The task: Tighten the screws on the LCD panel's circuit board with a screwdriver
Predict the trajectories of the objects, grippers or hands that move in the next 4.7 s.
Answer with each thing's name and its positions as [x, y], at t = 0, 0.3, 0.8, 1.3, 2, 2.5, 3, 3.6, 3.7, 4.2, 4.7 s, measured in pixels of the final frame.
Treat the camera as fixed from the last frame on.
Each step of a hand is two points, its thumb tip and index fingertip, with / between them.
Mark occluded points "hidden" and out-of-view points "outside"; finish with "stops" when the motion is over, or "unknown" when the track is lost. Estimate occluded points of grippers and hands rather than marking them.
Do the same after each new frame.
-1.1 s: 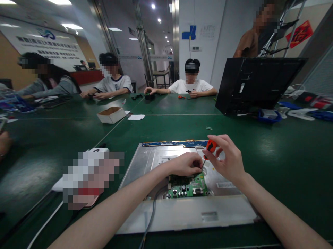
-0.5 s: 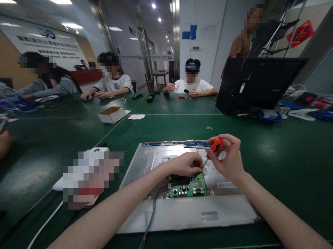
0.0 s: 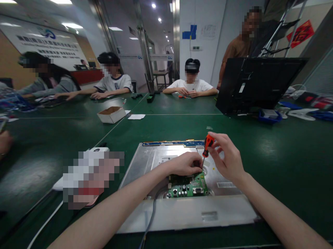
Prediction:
right hand: [211, 147]/[208, 136] [206, 150]/[213, 136] [208, 149]/[208, 138] [206, 151]/[214, 137] [209, 149]/[208, 135] [207, 150]/[211, 137] [205, 151]/[212, 137] [209, 150]/[209, 134] [209, 151]/[209, 134] [206, 150]/[210, 138] [209, 149]/[209, 134]

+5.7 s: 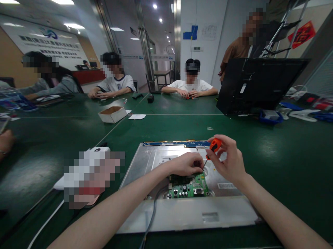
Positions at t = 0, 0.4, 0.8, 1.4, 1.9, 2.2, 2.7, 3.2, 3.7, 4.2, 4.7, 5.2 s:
orange and black screwdriver: [214, 148] [211, 147] [210, 147] [211, 147] [212, 148] [212, 148] [211, 148] [211, 148] [211, 148] [215, 147] [222, 144] [226, 143]
left hand: [202, 172]/[201, 171] [202, 172]/[201, 171] [201, 172]/[201, 171] [201, 172]/[201, 171] [202, 172]/[201, 171] [202, 172]/[202, 172] [200, 171]/[202, 172] [199, 171]/[200, 172] [198, 170]/[200, 171] [199, 171]/[201, 171] [192, 144]/[194, 145] [168, 158]/[169, 160]
right hand: [208, 151]/[214, 138] [210, 149]/[210, 135] [211, 149]/[210, 133] [208, 150]/[210, 137] [207, 151]/[211, 138] [205, 151]/[212, 138] [206, 151]/[212, 138] [205, 151]/[211, 136] [204, 152]/[211, 136] [208, 151]/[216, 135] [213, 148]/[226, 132] [217, 146]/[230, 129]

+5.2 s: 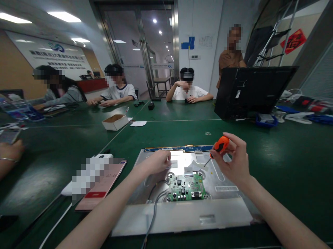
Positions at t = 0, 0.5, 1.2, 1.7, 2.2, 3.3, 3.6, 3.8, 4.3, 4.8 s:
orange and black screwdriver: [219, 148] [255, 161] [231, 155] [225, 161] [226, 164] [222, 168] [221, 170] [219, 171] [216, 173] [216, 175]
left hand: [168, 163]/[170, 165] [193, 178]/[196, 182] [203, 192]/[203, 199] [203, 199]/[204, 201] [204, 197]/[204, 199] [204, 197]/[205, 200] [203, 199]/[206, 200] [203, 198]/[208, 197] stops
right hand: [211, 151]/[222, 135] [239, 163]/[267, 141] [223, 155]/[235, 140] [219, 162]/[229, 146] [219, 165]/[227, 150] [215, 170]/[221, 154] [214, 175]/[219, 158] [213, 177]/[218, 160] [211, 177]/[214, 162] [207, 179]/[211, 164]

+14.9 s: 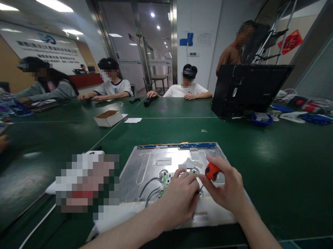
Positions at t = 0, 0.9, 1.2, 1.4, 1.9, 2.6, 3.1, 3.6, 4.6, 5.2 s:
right hand: [203, 174]/[205, 161] [204, 175]/[205, 160] [209, 174]/[205, 156] [207, 173]/[206, 161] [208, 176]/[206, 161] [206, 176]/[206, 162] [206, 173]/[206, 160] [211, 175]/[205, 157] [208, 173]/[205, 159] [211, 175]/[206, 156]

